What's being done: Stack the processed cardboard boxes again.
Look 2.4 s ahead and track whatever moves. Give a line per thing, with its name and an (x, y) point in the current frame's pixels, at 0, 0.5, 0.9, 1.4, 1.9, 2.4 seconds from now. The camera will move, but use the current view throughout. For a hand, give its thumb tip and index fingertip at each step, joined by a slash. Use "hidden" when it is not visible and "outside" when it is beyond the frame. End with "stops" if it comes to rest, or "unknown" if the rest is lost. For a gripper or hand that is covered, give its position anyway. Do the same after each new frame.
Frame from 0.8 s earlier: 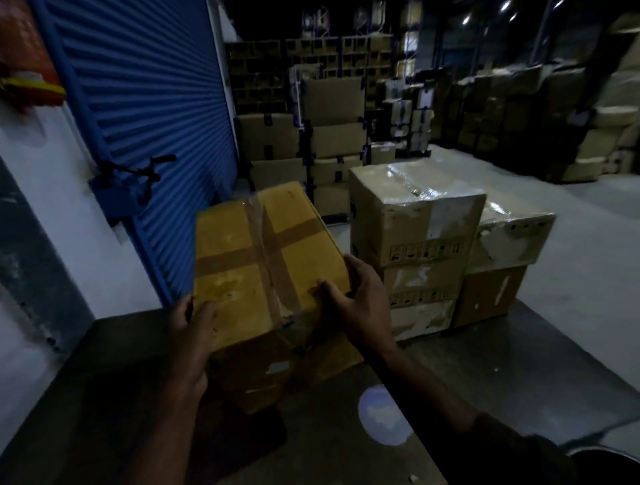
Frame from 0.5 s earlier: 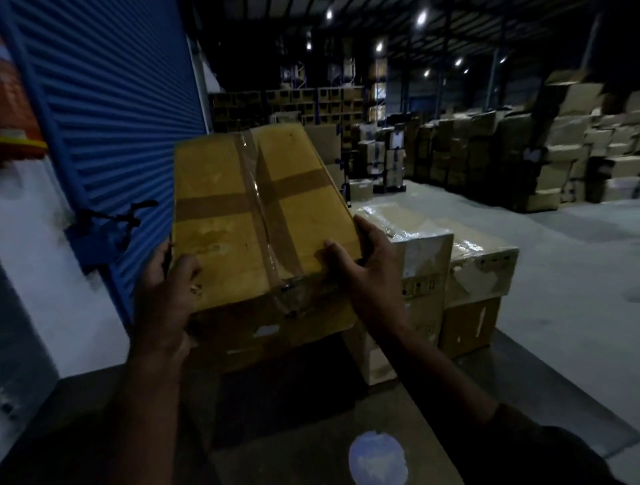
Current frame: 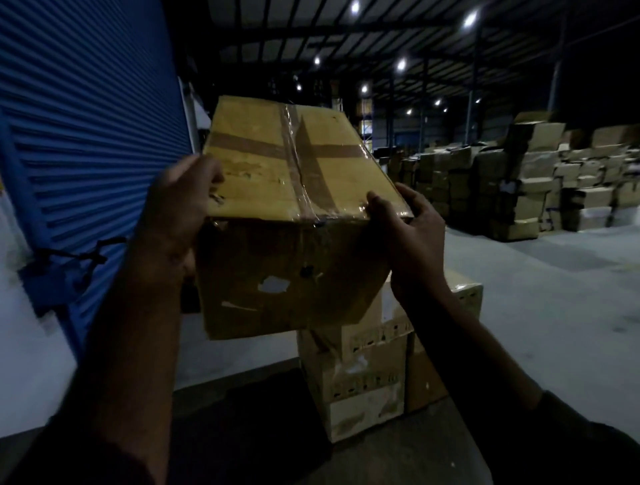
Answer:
yellow-brown taped cardboard box: (295, 215) (414, 174) (483, 192) (479, 215) (446, 237) (436, 240)
left hand: (220, 161)/(229, 168) (367, 142)/(372, 146) (450, 167)/(450, 163) (454, 190)/(451, 193) (414, 222)/(397, 228) (397, 248)/(392, 265)

